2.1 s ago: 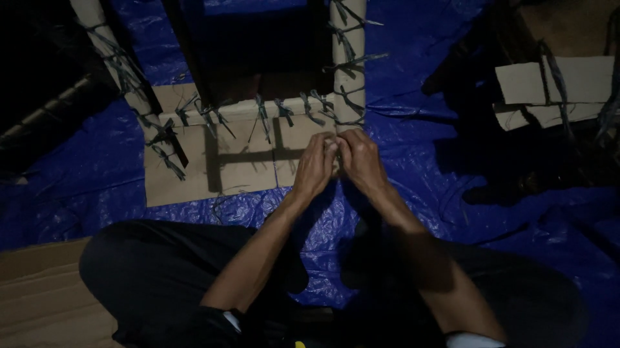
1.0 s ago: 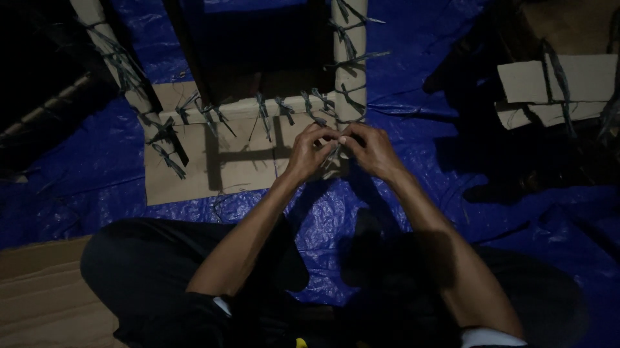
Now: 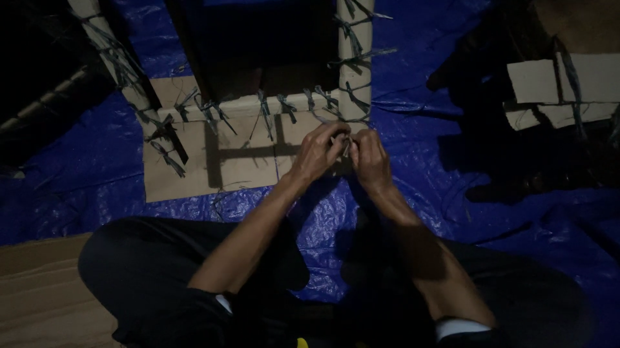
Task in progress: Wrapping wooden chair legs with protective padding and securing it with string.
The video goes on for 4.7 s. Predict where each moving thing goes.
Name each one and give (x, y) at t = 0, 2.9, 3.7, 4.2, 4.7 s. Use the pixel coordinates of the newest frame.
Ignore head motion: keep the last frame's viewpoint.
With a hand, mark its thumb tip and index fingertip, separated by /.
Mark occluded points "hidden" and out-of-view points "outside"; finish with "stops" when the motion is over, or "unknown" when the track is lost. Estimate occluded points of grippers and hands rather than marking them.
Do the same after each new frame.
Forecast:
wooden chair with padded legs: (250, 50) (247, 16) (238, 29) (250, 48) (260, 89)
left hand: (342, 134)/(344, 126) outside outside (71, 17)/(24, 16) (108, 98)/(70, 87)
right hand: (354, 142)/(356, 136) outside outside outside/(380, 4) (372, 49)/(384, 55)

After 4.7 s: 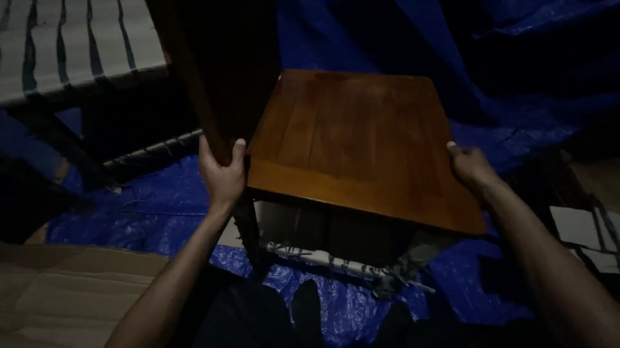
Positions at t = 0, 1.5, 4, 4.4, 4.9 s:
wooden chair with padded legs: (344, 155) (361, 163) (369, 173) stops
large torn cardboard sheet: (68, 292) (68, 292) outside outside outside
yellow tape with red and white label: hidden outside outside outside (46, 174)
left hand: (243, 140)/(219, 125) (296, 193)/(274, 187) outside outside outside
right hand: (454, 148)/(463, 155) (379, 150)/(391, 140) (361, 162)/(362, 155) (265, 240)/(262, 227) (147, 163)/(92, 90)

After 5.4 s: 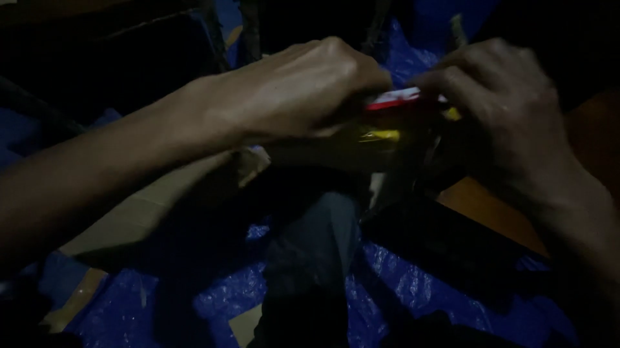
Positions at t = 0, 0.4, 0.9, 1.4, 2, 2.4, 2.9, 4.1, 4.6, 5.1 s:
large torn cardboard sheet: (281, 159) (301, 138) (328, 120) (339, 135) (339, 128) (334, 131) (339, 130) (337, 131) (335, 119) (335, 119)
yellow tape with red and white label: (392, 116) (357, 133) (398, 188) (385, 213) (356, 223) (351, 229) (347, 235) (321, 241) (308, 233) (336, 223)
left hand: (361, 106)/(376, 95) (395, 112)/(408, 93) (398, 180)/(402, 159) (389, 204)/(386, 194) (360, 182)/(365, 166) (360, 179)/(353, 176) (369, 233)/(389, 219) (384, 215)/(387, 209) (402, 161)/(380, 174) (406, 156)/(384, 166)
right hand: (424, 121)/(418, 86) (431, 103)/(436, 93) (419, 173)/(441, 171) (397, 207)/(402, 208) (397, 232)/(408, 214) (406, 237)/(406, 216) (412, 236)/(400, 218) (346, 234)/(353, 227) outside/(371, 337) (307, 234)/(327, 229)

